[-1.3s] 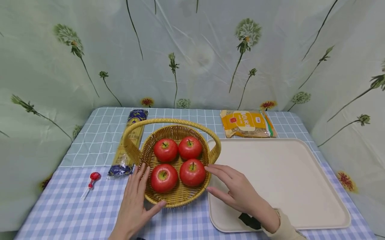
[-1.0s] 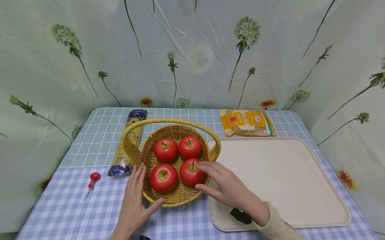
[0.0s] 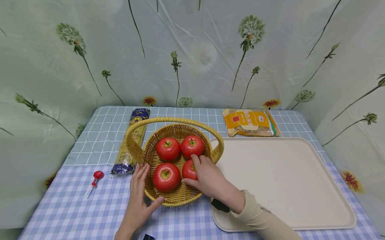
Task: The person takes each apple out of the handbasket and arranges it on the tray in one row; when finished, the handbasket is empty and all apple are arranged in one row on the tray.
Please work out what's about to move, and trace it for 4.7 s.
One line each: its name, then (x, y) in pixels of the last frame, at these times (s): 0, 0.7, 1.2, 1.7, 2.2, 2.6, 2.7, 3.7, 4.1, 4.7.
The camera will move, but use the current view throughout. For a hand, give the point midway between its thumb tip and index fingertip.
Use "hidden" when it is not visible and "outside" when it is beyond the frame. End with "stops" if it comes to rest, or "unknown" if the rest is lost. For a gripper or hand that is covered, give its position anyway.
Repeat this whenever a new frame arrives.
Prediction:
red apple: (193, 172) (192, 173) (191, 173) (190, 173) (192, 173) (199, 175) (202, 176) (234, 170) (238, 166) (238, 167)
right hand: (185, 169) (184, 174) (183, 173) (183, 172) (184, 173) (191, 176) (194, 176) (230, 169) (235, 163) (234, 163)

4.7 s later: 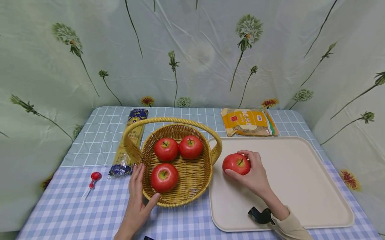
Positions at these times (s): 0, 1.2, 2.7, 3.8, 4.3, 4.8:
right hand: (232, 163) (228, 167) (229, 166) (216, 170) (188, 169) (167, 169)

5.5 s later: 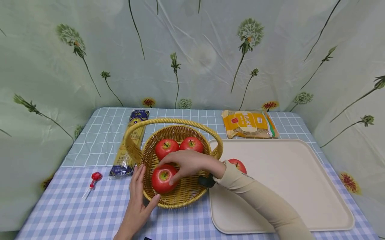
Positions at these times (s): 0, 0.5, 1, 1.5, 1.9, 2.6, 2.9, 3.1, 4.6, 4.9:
red apple: (165, 179) (164, 178) (164, 179) (165, 179) (167, 181) (170, 177) (169, 174) (169, 171) (192, 172) (201, 177)
right hand: (161, 176) (159, 178) (159, 180) (159, 181) (160, 181) (162, 180) (162, 176) (162, 173) (189, 169) (200, 174)

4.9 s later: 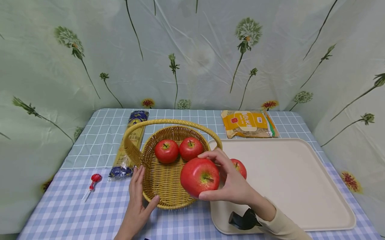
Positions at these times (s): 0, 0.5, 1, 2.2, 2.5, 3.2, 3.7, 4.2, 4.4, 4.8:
red apple: (200, 177) (219, 176) (240, 166) (263, 160) (260, 163) (258, 169) stops
right hand: (198, 175) (218, 173) (242, 162) (266, 155) (263, 159) (259, 163) stops

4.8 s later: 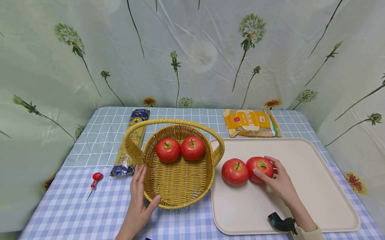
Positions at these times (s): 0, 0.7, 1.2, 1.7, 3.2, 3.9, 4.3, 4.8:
right hand: (260, 165) (263, 162) (268, 159) (257, 159) (178, 146) (181, 142) (185, 143) (186, 146)

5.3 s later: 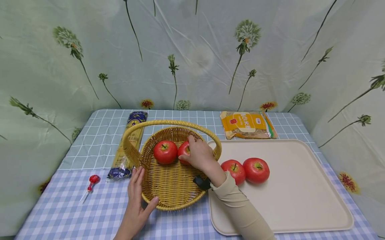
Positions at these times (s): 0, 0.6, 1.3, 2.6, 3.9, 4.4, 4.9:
red apple: (188, 153) (188, 154) (187, 155) (181, 155) (206, 181) (229, 182) (254, 174)
right hand: (182, 149) (181, 152) (179, 154) (174, 153) (203, 179) (228, 179) (254, 170)

